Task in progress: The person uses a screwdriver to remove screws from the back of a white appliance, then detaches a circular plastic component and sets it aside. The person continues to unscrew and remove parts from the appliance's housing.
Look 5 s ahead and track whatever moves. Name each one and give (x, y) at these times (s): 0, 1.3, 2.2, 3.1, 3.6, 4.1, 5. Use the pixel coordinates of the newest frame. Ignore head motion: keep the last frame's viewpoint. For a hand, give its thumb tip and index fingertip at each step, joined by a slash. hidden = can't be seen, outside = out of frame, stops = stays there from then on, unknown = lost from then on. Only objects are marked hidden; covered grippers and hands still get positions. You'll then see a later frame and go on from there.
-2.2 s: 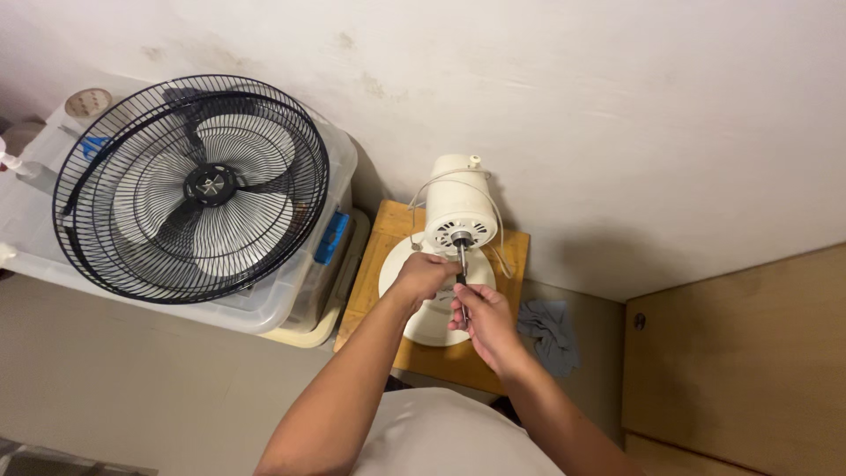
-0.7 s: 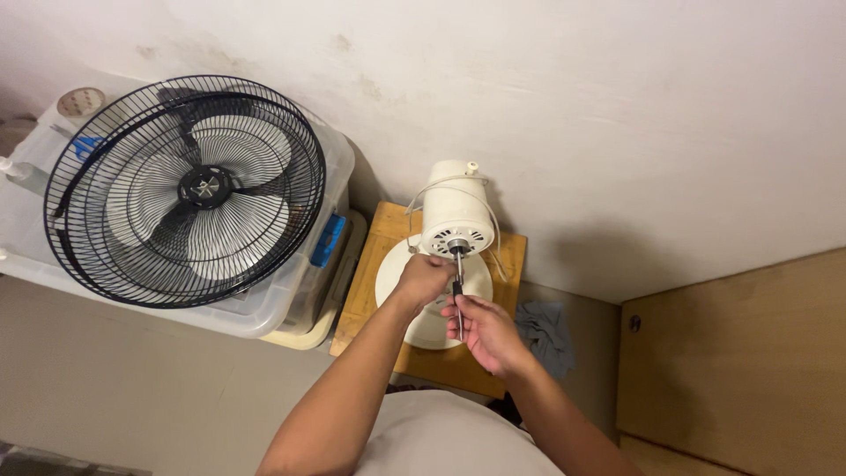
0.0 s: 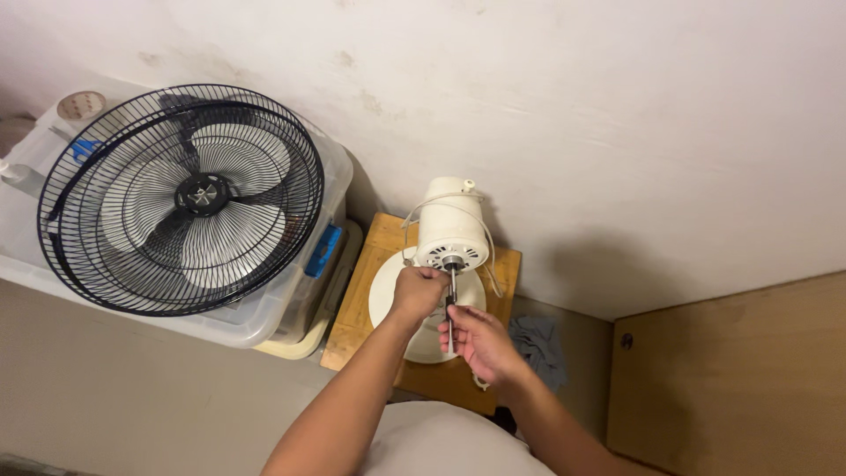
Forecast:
left hand: (446, 278)/(445, 287) (449, 291)/(448, 301) (450, 291)/(448, 303) (449, 287)/(451, 292) (450, 289)/(451, 291) stops

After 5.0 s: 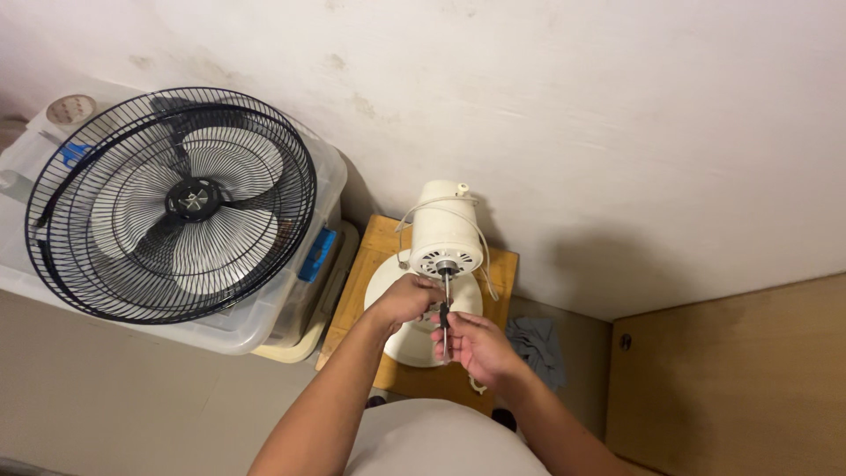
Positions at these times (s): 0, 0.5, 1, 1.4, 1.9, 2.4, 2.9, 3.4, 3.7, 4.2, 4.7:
black-handled screwdriver: (444, 315) (442, 313) (444, 313) (449, 314) (453, 315) (455, 316) (453, 315) (458, 319) (459, 313) (463, 321) (471, 321)
left hand: (448, 297)/(447, 301) (444, 290)/(448, 292) (444, 283)/(447, 289) (439, 277)/(444, 283) stops
right hand: (454, 316)/(437, 322) (451, 319)/(435, 322) (451, 319)/(437, 319) (452, 318)/(447, 321) (454, 315)/(445, 320) (457, 316)/(446, 313) (456, 315)/(450, 309) (463, 306)/(449, 312) (466, 296)/(452, 307) (461, 307)/(453, 306) (466, 304)/(459, 306)

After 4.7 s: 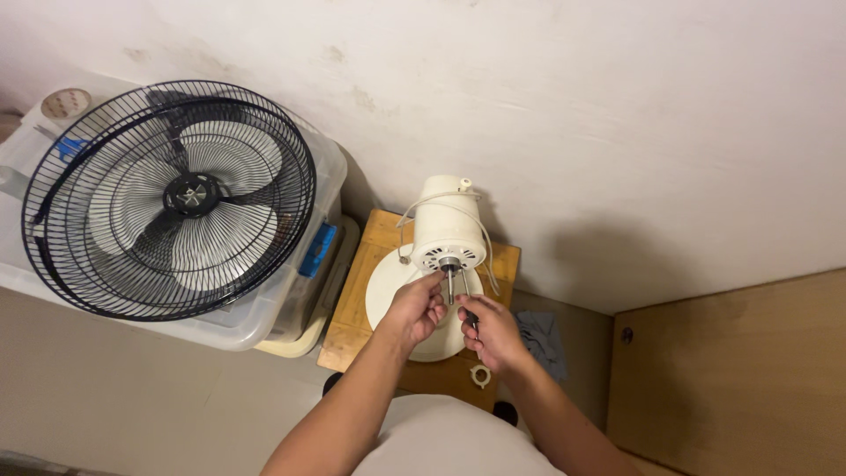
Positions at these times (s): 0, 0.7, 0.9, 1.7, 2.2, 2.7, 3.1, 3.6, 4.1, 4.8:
black-handled screwdriver: (471, 316) (475, 322) (478, 325) (511, 338) (511, 371) (508, 396) (500, 396) (475, 377) (436, 334) (440, 321)
left hand: (440, 272)/(440, 278) (439, 270)/(439, 278) (439, 271)/(439, 277) (488, 333)/(488, 343) (492, 361)/(495, 375) (461, 377)/(464, 384) (452, 381)/(457, 388) (427, 343)/(432, 347) (426, 242)/(402, 213) (483, 237)/(441, 181)
right hand: (465, 299)/(458, 301) (468, 305)/(461, 307) (471, 308)/(463, 310) (497, 335)/(493, 338) (500, 365)/(498, 372) (495, 386)/(497, 396) (489, 383)/(491, 393) (475, 368)/(463, 363) (438, 342)/(420, 338) (444, 329)/(427, 330)

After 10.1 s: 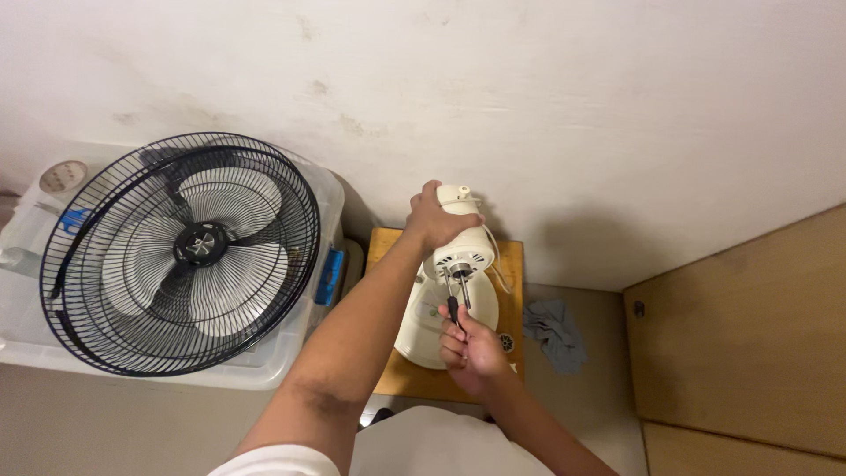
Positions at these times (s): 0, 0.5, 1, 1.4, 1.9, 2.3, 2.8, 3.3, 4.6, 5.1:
left hand: (479, 223)/(433, 182) (479, 222)/(432, 182) (479, 222)/(432, 182) (478, 221)/(431, 181) (474, 210)/(427, 181) (418, 283)/(410, 286) (452, 291)/(456, 302) (448, 289)/(458, 303) (446, 280)/(457, 293) (446, 273)/(458, 284)
right hand: (465, 307)/(443, 312) (464, 306)/(440, 312) (465, 305)/(449, 313) (465, 303)/(445, 313) (455, 307)/(447, 313) (462, 311)/(446, 309) (466, 317)/(449, 322) (457, 330)/(444, 333) stops

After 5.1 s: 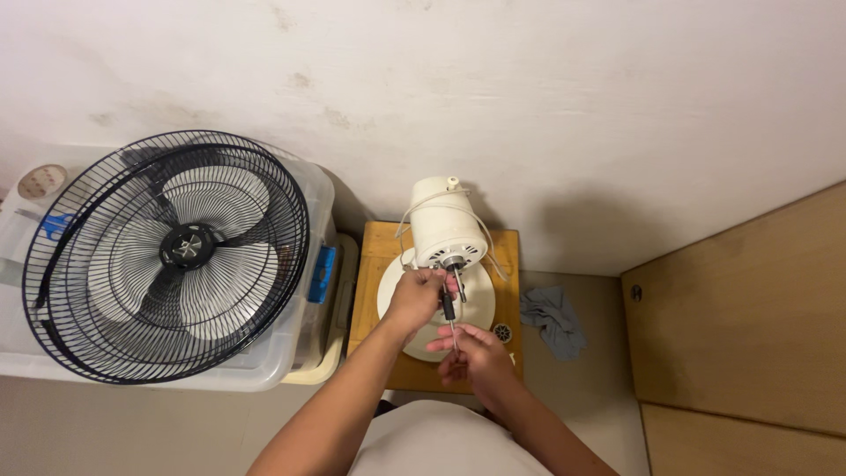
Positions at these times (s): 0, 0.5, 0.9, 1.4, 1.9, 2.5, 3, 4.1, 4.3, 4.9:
left hand: (442, 272)/(454, 282) (444, 269)/(453, 287) (445, 277)/(453, 296) (443, 277)/(451, 296) (445, 278)/(452, 294) (444, 277)/(455, 290) (445, 275)/(455, 293) (443, 285)/(455, 302) stops

